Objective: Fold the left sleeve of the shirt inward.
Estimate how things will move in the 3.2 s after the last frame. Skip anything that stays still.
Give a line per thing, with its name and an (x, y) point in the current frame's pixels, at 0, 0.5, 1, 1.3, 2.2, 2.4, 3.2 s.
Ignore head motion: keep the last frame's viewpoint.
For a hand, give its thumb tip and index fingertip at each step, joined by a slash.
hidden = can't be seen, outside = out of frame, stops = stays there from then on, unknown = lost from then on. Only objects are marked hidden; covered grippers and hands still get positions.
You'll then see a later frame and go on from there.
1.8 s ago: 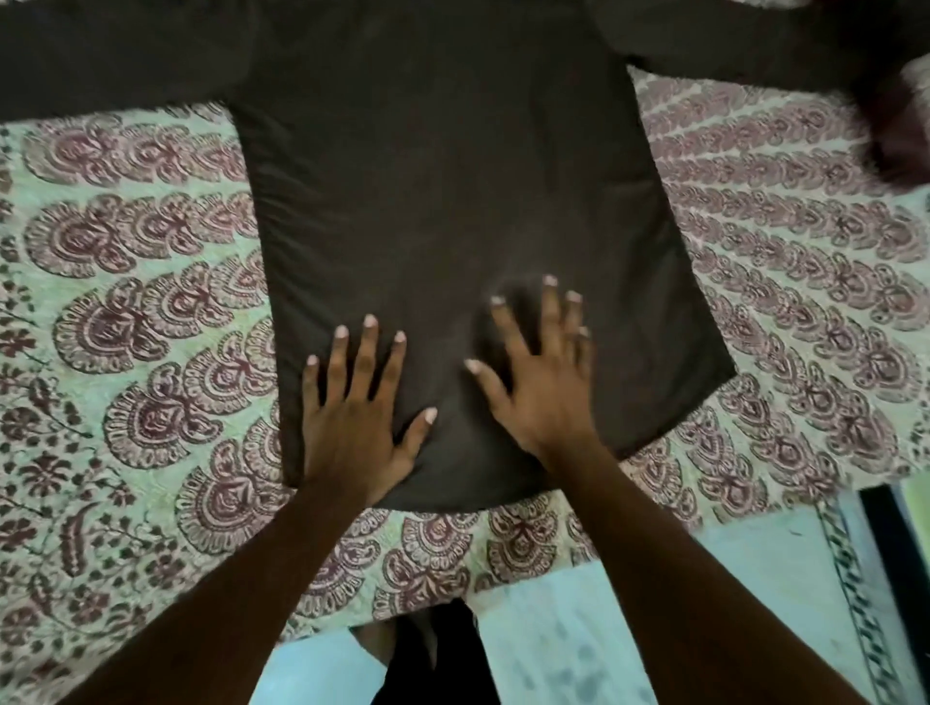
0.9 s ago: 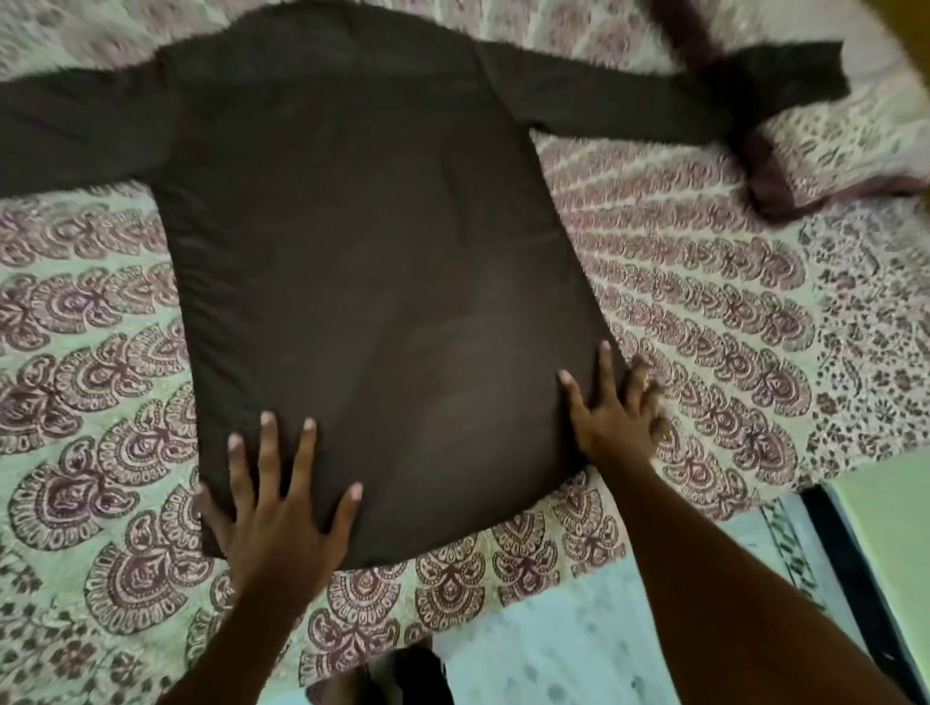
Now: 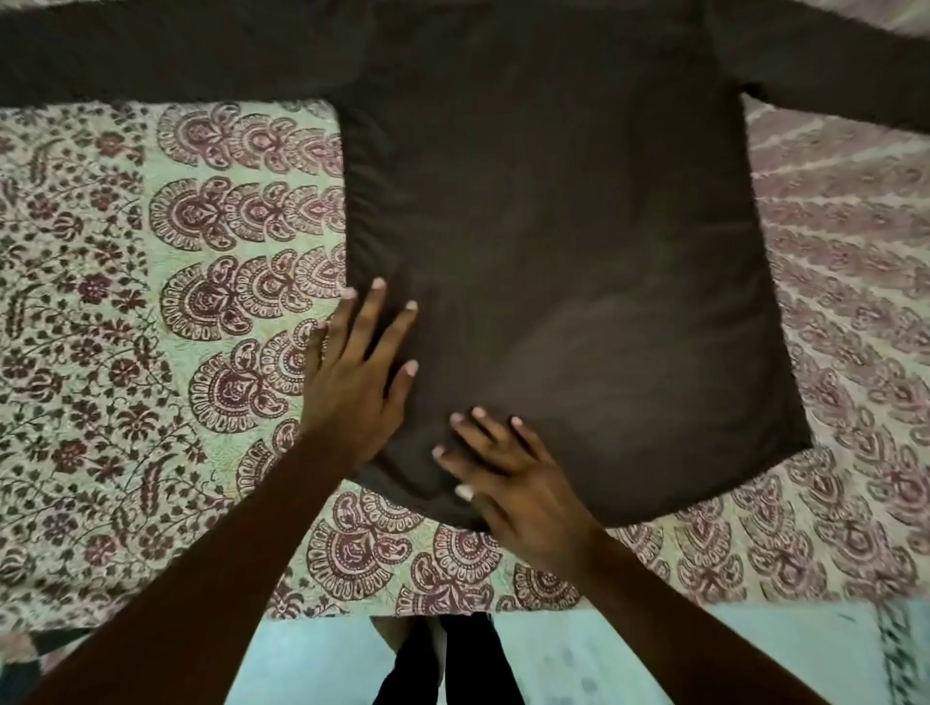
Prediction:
left hand: (409, 369)/(405, 313) (353, 350)/(359, 314) (366, 327)/(373, 252) (311, 133)/(309, 87) (64, 104)/(34, 82) (62, 104)/(36, 82) outside
right hand: (467, 482)/(442, 442) (419, 416)/(383, 382) (415, 199)/(419, 160) (381, 236)/(372, 191) (189, 18)/(279, 2) (93, 84)/(122, 25) outside/(1, 39)

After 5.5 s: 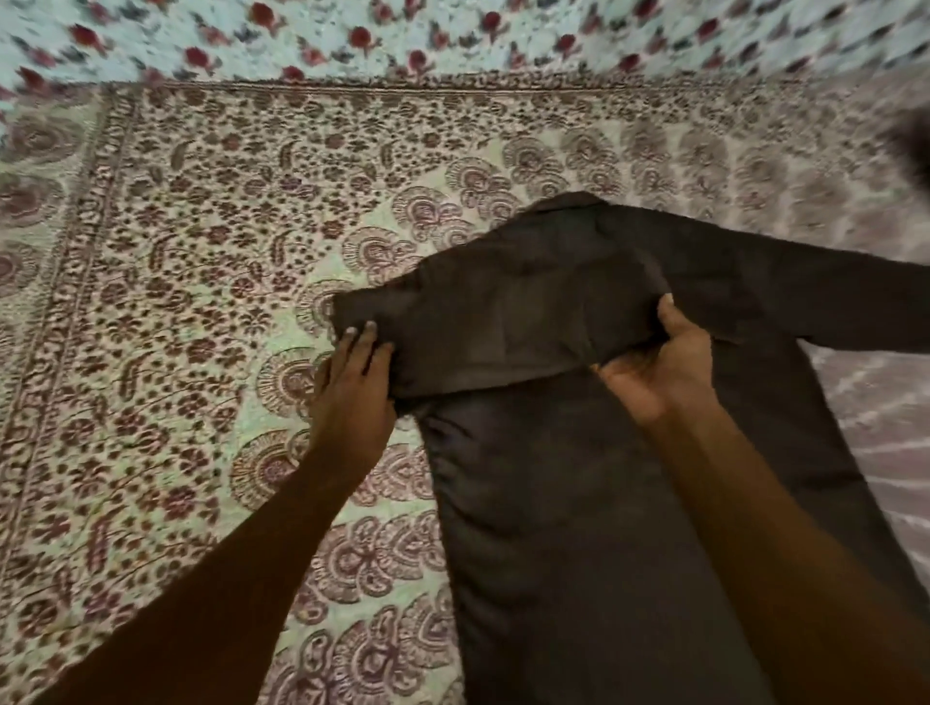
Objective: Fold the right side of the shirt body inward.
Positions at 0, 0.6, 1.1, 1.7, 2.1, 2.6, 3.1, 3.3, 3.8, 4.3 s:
dark brown long-sleeved shirt: (632, 472) (604, 455) (600, 450) (602, 434) (609, 434) (622, 433) (633, 437) (652, 433) stops
left hand: (382, 405)/(383, 346) (612, 353)/(595, 323) (647, 374)/(642, 320) (556, 358)/(543, 316) (562, 353)/(548, 312) (610, 342)/(597, 299) (556, 394)/(543, 362) (539, 457)/(522, 408) (584, 657)/(556, 580) outside
right hand: (655, 298)/(622, 287) (811, 274)/(792, 268) (850, 304)/(843, 307) (621, 351)/(611, 309) (689, 313)/(695, 270) (645, 340)/(636, 295) (609, 394)/(593, 347) (609, 361)/(613, 317) (544, 455)/(536, 395) (577, 671)/(561, 596)

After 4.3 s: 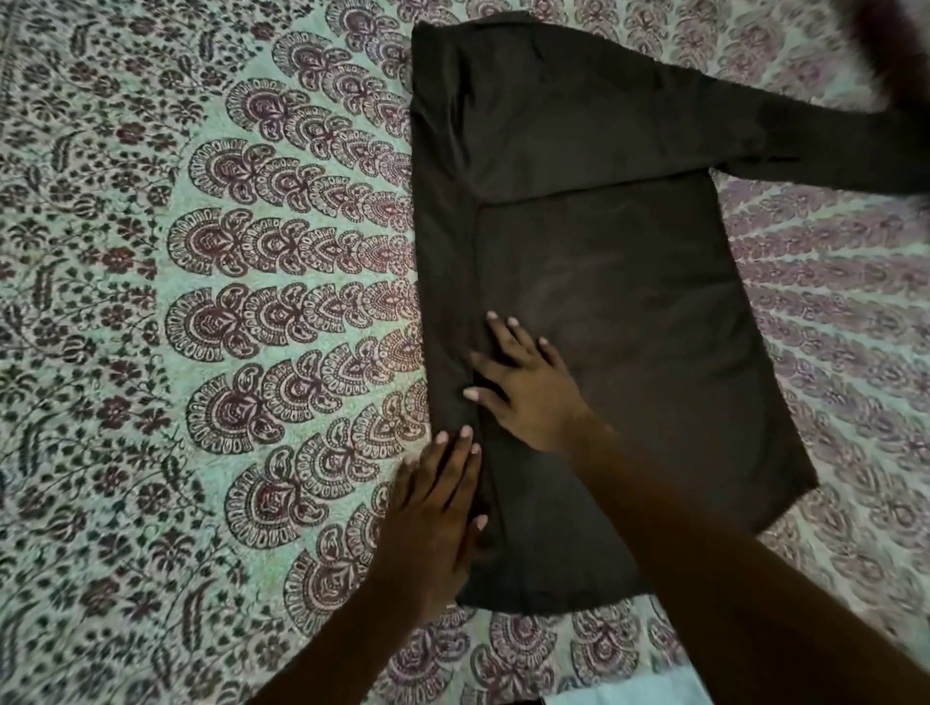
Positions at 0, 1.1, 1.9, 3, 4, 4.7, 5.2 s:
dark brown long-sleeved shirt: (589, 276) (585, 282) (588, 289) (588, 305) (587, 290) stops
left hand: (477, 511)/(471, 449) (485, 557)/(487, 500) (498, 549)/(487, 479) (496, 559)/(494, 547) (503, 543)/(503, 522) (542, 559)/(490, 501) (513, 547)/(505, 553)
right hand: (469, 390)/(469, 356) (454, 391)/(488, 357) (449, 348)/(448, 304) (523, 466)/(494, 434) (504, 438)/(467, 392) (523, 431)/(502, 373) (556, 587)/(516, 551)

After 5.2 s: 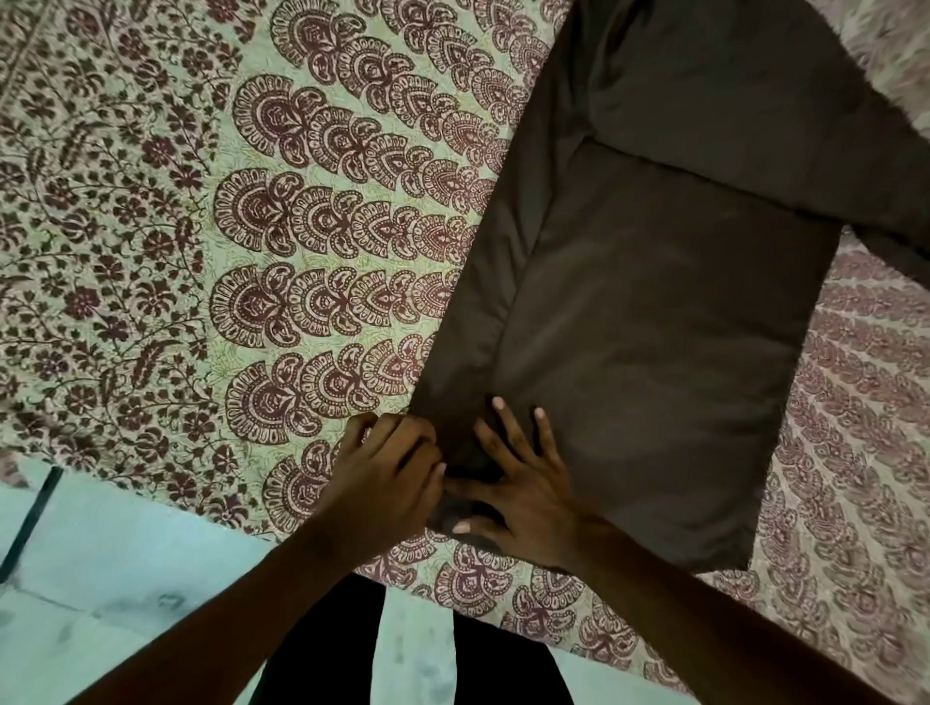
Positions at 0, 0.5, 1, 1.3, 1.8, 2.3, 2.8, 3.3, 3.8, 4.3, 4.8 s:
dark brown long-sleeved shirt: (647, 276) (648, 272) (646, 274) (640, 280) (648, 280) (645, 271) (657, 254) stops
left hand: (438, 457)/(428, 458) (430, 476)/(429, 451) (406, 478)/(406, 426) (392, 481)/(397, 443) (389, 477)/(400, 454) (395, 479)/(377, 493) (423, 477)/(428, 426) (468, 373)/(454, 349) (529, 236)/(525, 218) (530, 222)/(537, 156) (530, 222)/(538, 157)
right hand: (457, 513)/(440, 465) (503, 424)/(493, 384) (462, 487)/(450, 432) (451, 465)/(440, 451) (450, 482)/(452, 469) (472, 391)/(475, 338) (513, 331)/(512, 279) (518, 256)/(516, 194) (547, 169)/(537, 111) (599, 22)/outside (584, 0)/outside

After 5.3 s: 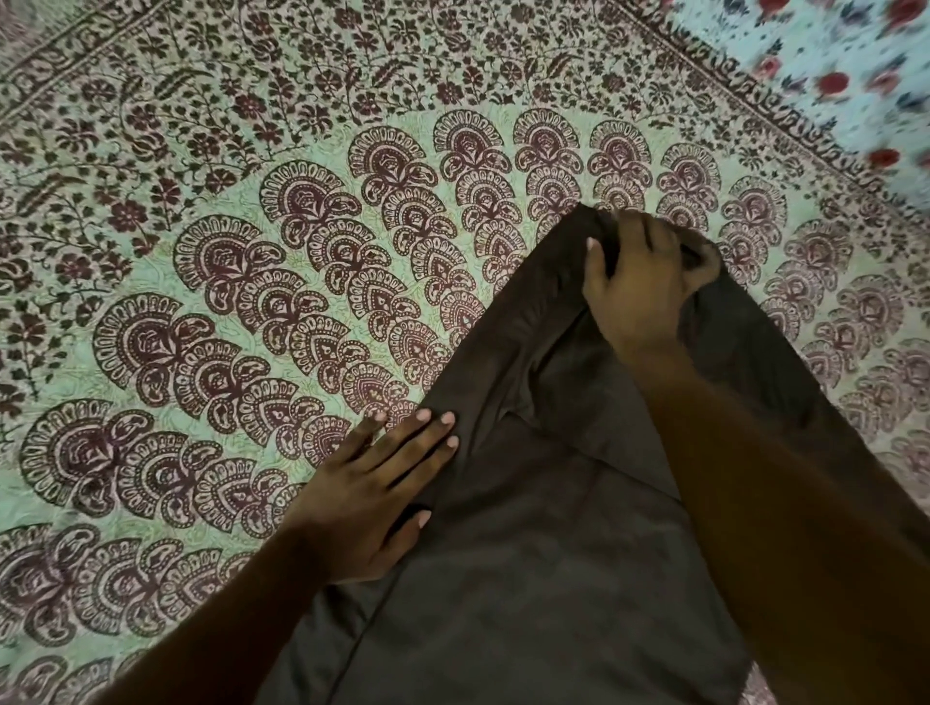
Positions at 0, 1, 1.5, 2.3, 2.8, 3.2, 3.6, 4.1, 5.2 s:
dark brown long-sleeved shirt: (581, 538) (581, 538) (581, 538) (581, 538) (542, 502) (617, 561) (604, 603) (576, 620) (574, 569)
left hand: (421, 509)/(445, 432) (419, 508)/(445, 433) (421, 506)/(445, 433) (663, 531)/(696, 442) (698, 565)/(711, 454) (693, 511)/(695, 453) (636, 557)/(651, 508) (376, 662)/(411, 603) outside/(330, 642)
right hand: (599, 243)/(617, 222) (620, 323)/(642, 296) (606, 389)/(656, 346) (826, 567)/(844, 562) (904, 592)/outside outside outside outside outside

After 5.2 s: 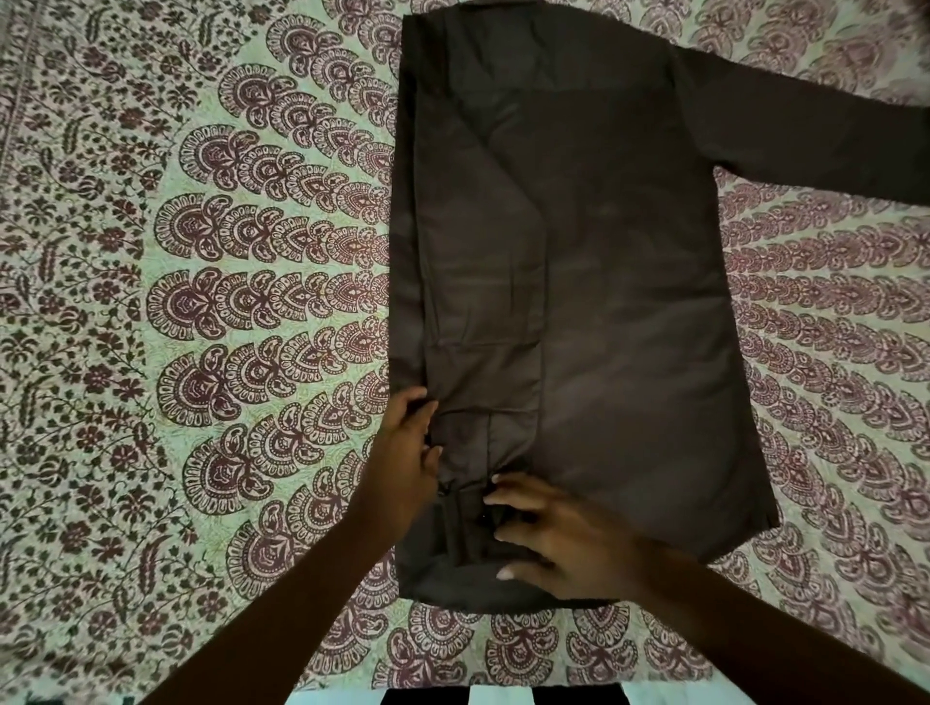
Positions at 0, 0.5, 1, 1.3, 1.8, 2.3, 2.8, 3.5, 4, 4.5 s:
left hand: (430, 453)/(432, 404) (473, 519)/(428, 400) (468, 517)/(426, 391) (449, 368)/(426, 320) (450, 325)/(422, 254) (449, 328)/(423, 254) (449, 330)/(423, 254) (445, 336)/(421, 287) (461, 521)/(450, 388) (567, 401)/(557, 370)
right hand: (500, 563)/(498, 533) (483, 417)/(450, 366) (465, 305)/(440, 257) (451, 279)/(423, 239) (439, 217)/(412, 173) (411, 103)/(422, 53) (458, 191)/(462, 136) (488, 328)/(487, 285) (503, 549)/(506, 452) (633, 381)/(634, 353)

